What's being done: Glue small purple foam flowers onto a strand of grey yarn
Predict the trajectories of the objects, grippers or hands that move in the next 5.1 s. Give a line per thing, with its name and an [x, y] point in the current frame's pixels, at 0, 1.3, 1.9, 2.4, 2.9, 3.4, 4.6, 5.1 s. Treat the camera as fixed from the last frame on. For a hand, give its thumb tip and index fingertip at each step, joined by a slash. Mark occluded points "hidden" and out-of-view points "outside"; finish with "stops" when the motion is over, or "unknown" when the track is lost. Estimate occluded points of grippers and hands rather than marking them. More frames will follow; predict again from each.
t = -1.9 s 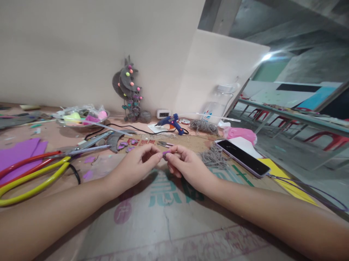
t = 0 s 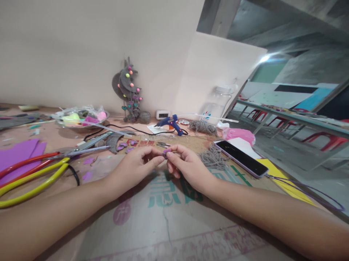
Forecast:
left hand: [164, 158]/[168, 161] [160, 152]/[160, 159] [160, 154]/[160, 159] [160, 153]/[162, 158] [148, 139]/[154, 147] [154, 150]/[156, 148] [155, 151]/[161, 151] [161, 154]/[163, 158]

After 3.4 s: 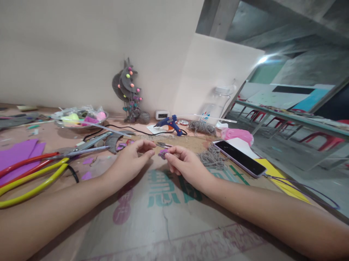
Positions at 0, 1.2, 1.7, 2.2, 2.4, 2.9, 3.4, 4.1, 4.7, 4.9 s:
left hand: [154, 150]/[155, 148] [155, 151]/[160, 151] [161, 154]/[162, 158] [158, 152]/[160, 158] [154, 146]/[159, 153] [158, 153]/[157, 161] [155, 149]/[155, 159] [160, 155]/[162, 157] [158, 153]/[156, 159] [158, 154]/[156, 160]
right hand: [165, 154]/[164, 157] [165, 153]/[165, 156] [164, 155]/[164, 157] [164, 156]/[164, 161] [164, 156]/[164, 160] [167, 151]/[168, 158] [166, 151]/[167, 157] [165, 154]/[165, 160] [172, 149]/[170, 142] [175, 148]/[170, 147]

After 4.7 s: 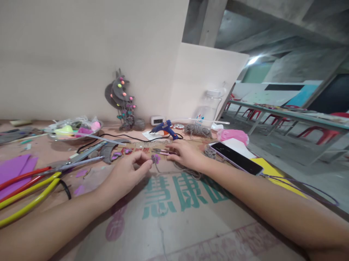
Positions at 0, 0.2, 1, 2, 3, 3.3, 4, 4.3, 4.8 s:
small metal thread snips: [161, 152] [163, 152] [165, 154] [165, 157] [165, 158] [170, 148] [166, 153] stops
right hand: [167, 155]/[165, 147] [170, 153]/[165, 153] [170, 157]/[167, 152] [168, 159]/[164, 153] [167, 159]/[164, 154] [170, 153]/[166, 144] stops

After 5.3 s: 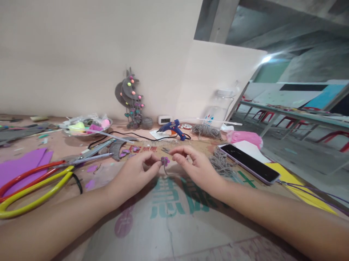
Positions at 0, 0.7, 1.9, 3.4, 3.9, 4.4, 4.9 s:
purple foam flower on grey yarn strand: [165, 161] [166, 162] [167, 163] [165, 164] [167, 164] [166, 166] [165, 169]
right hand: [176, 154]/[171, 153] [171, 162]/[169, 165] [172, 160]/[171, 166] [171, 161]/[171, 166] [171, 161]/[171, 166] [170, 163]/[170, 168] [169, 165]/[169, 171]

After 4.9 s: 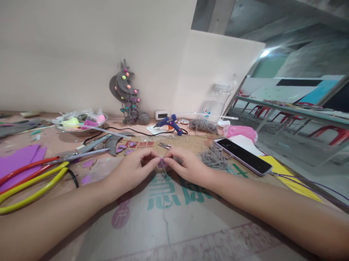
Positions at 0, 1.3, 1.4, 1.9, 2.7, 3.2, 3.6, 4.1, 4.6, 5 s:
small metal thread snips: [166, 146] [173, 137] [177, 130] [169, 151] [167, 152] [167, 152] [167, 152] [171, 145] [168, 144] [165, 152]
right hand: [165, 159]/[166, 164] [178, 140]/[173, 139] [181, 136]/[174, 131] [172, 152]/[164, 146] [170, 154]/[163, 148] [170, 154]/[163, 148] [170, 154]/[163, 148] [173, 148]/[166, 140] [173, 149]/[165, 140] [171, 148]/[169, 151]

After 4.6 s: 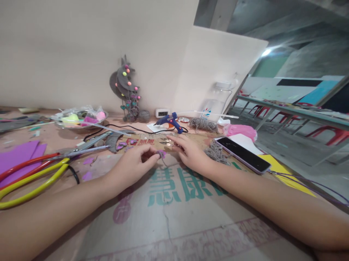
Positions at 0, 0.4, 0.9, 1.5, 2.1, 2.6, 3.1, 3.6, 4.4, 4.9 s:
small metal thread snips: [169, 142] [166, 150] stops
right hand: [174, 146]/[166, 138] [172, 146]/[170, 149] [169, 154]/[169, 159] [167, 158]/[167, 162] stops

